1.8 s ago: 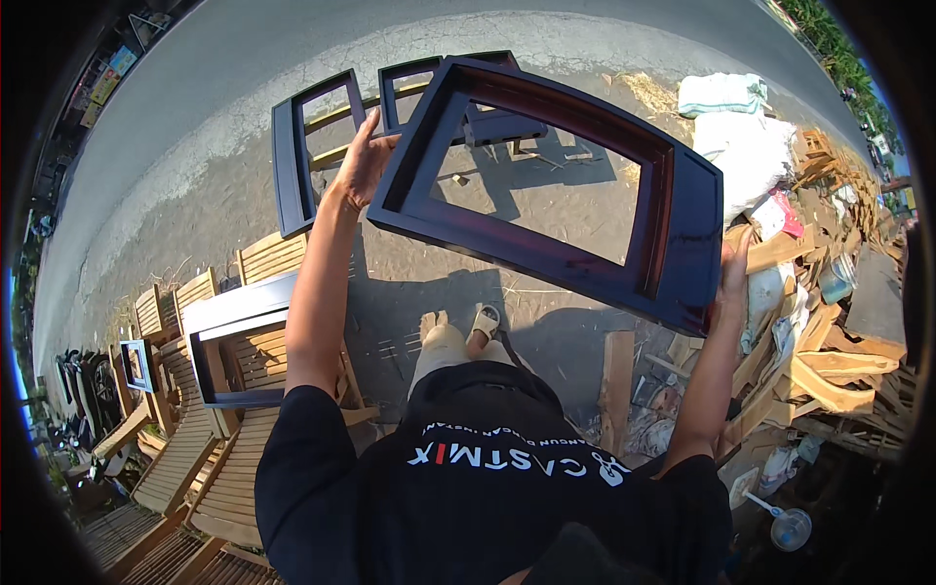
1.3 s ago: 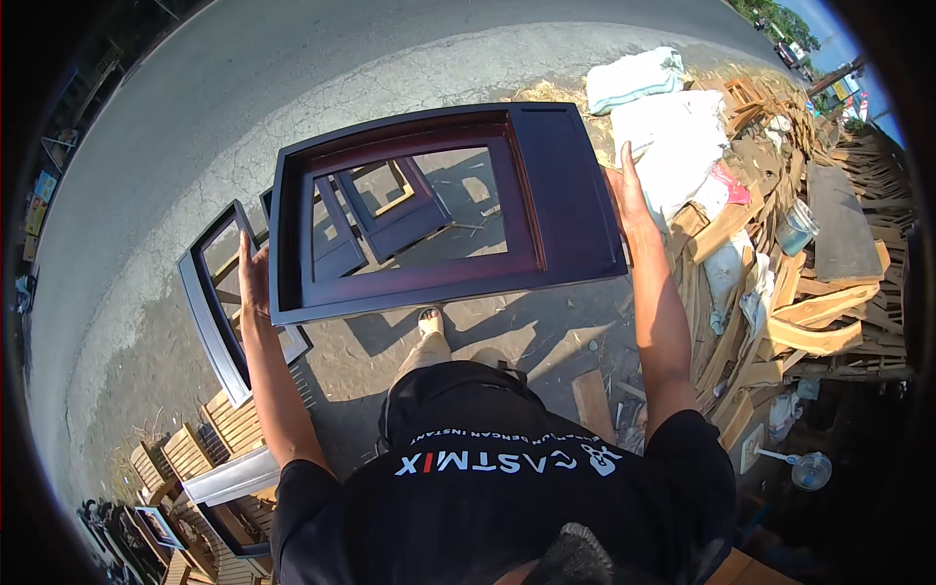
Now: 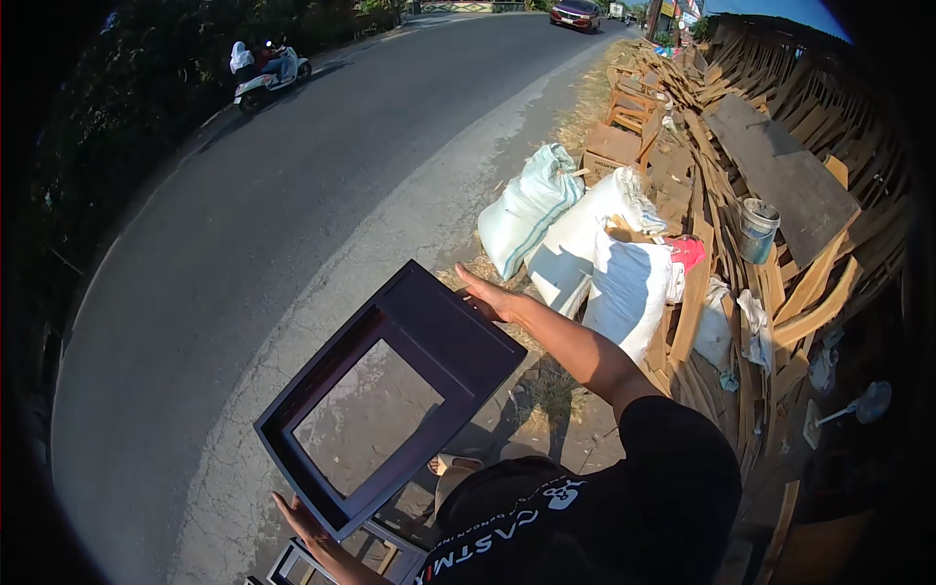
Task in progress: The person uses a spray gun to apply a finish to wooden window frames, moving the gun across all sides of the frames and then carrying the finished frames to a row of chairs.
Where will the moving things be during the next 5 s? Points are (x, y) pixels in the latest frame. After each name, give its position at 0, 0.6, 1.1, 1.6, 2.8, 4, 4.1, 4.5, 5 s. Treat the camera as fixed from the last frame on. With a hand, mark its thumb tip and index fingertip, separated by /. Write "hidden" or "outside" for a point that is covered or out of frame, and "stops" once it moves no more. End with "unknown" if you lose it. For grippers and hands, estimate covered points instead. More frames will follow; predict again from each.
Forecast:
small dark glossy wooden frame: (388, 398) (271, 347) (200, 396) (151, 451) hidden hidden hidden hidden hidden
left hand: (273, 493)/(308, 479) (208, 480)/(229, 466) (202, 505)/(219, 481) (179, 545)/(185, 520) unknown
right hand: (458, 266)/(455, 306) (315, 232)/(317, 270) (209, 275)/(221, 309) (136, 349)/(152, 373) unknown

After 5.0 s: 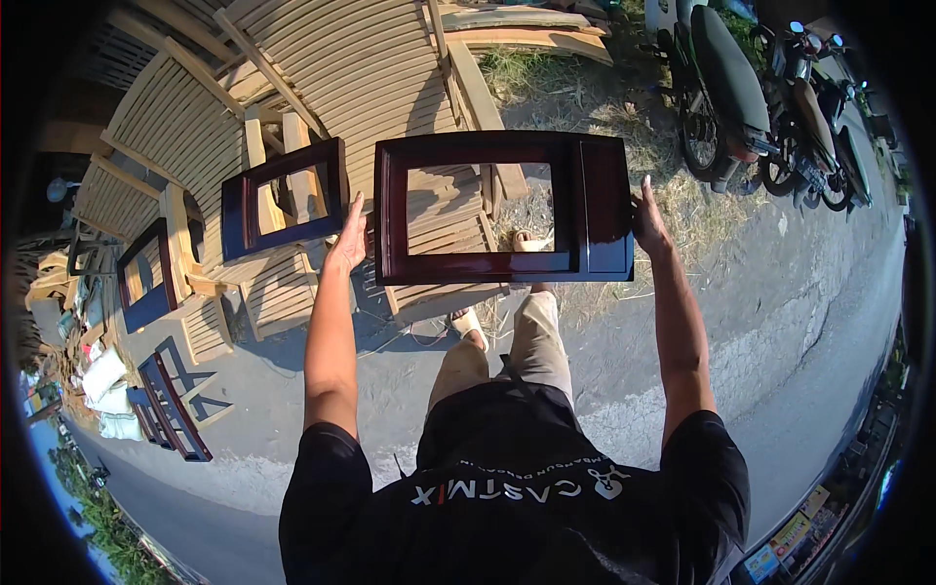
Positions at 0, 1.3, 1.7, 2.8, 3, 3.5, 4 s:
small dark glossy wooden frame: (505, 208) (479, 139) (481, 139) (488, 133) stops
left hand: (361, 194)/(369, 206) (370, 152)/(375, 176) (373, 146)/(369, 166) (391, 210)/(390, 209) (472, 357)/(458, 368) (414, 451)/(422, 445) outside/(271, 584)
right hand: (646, 179)/(616, 194) (578, 103)/(559, 126) (577, 104)/(561, 128) (631, 152)/(623, 172) (615, 231)/(621, 254) (448, 288)/(468, 289) (413, 357)/(434, 343)

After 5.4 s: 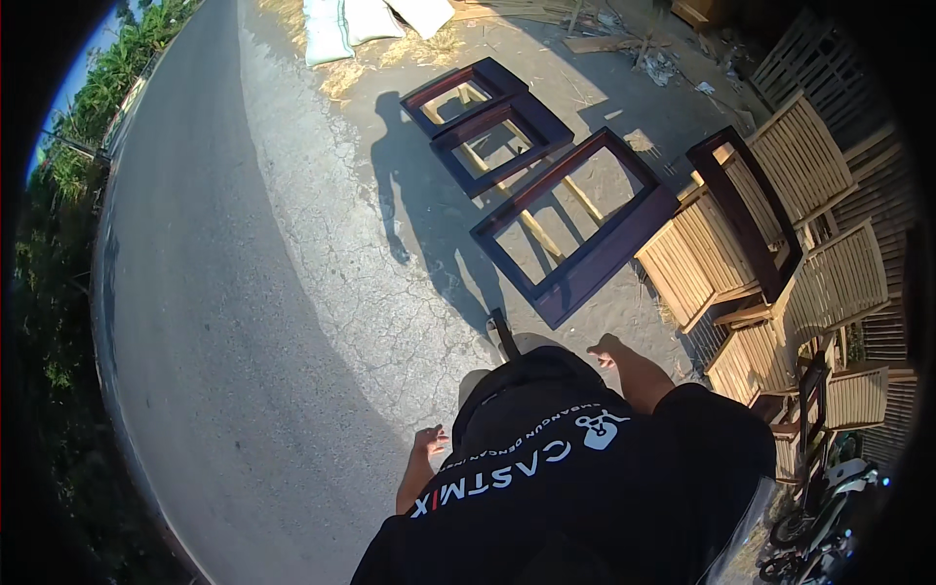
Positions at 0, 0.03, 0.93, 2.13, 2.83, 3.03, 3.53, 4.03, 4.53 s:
left hand: (431, 415)/(438, 424) (428, 420)/(435, 430) (265, 23)/(279, 29) (427, 18)/(425, 25) (534, 30)/(530, 32) (590, 28)/(580, 30) (639, 60)/(631, 66) (741, 144)/(736, 151) (746, 194)/(741, 194)
right hand: (586, 354)/(597, 360) (569, 335)/(580, 342) (448, 224)/(459, 228) (433, 113)/(436, 117) (537, 76)/(529, 82) (516, 83)/(509, 82) (616, 90)/(603, 95) (695, 179)/(685, 181) (716, 242)/(698, 248)

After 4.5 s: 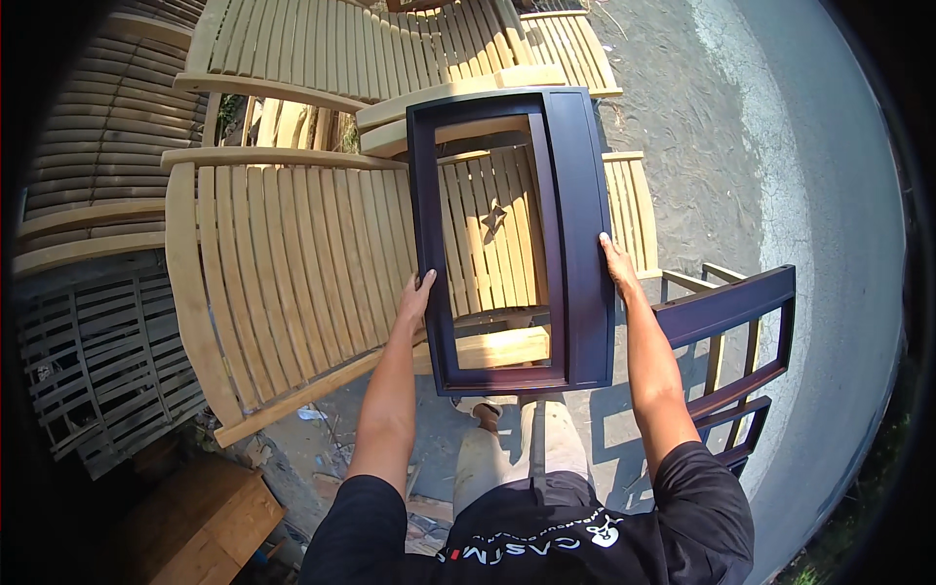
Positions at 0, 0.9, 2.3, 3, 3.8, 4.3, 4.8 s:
large dark wooden frame with wide side panel: (509, 241) (544, 253) (495, 547) outside (296, 577) outside outside
left hand: (434, 270)/(416, 272) (430, 266)/(427, 262) (429, 545)/(477, 536) outside outside outside outside
right hand: (601, 236)/(605, 243) (716, 336)/(688, 268) (545, 518)/(567, 489) (595, 528)/(587, 449) (295, 498)/(282, 462) (269, 568)/(242, 557) (326, 564)/(312, 560)

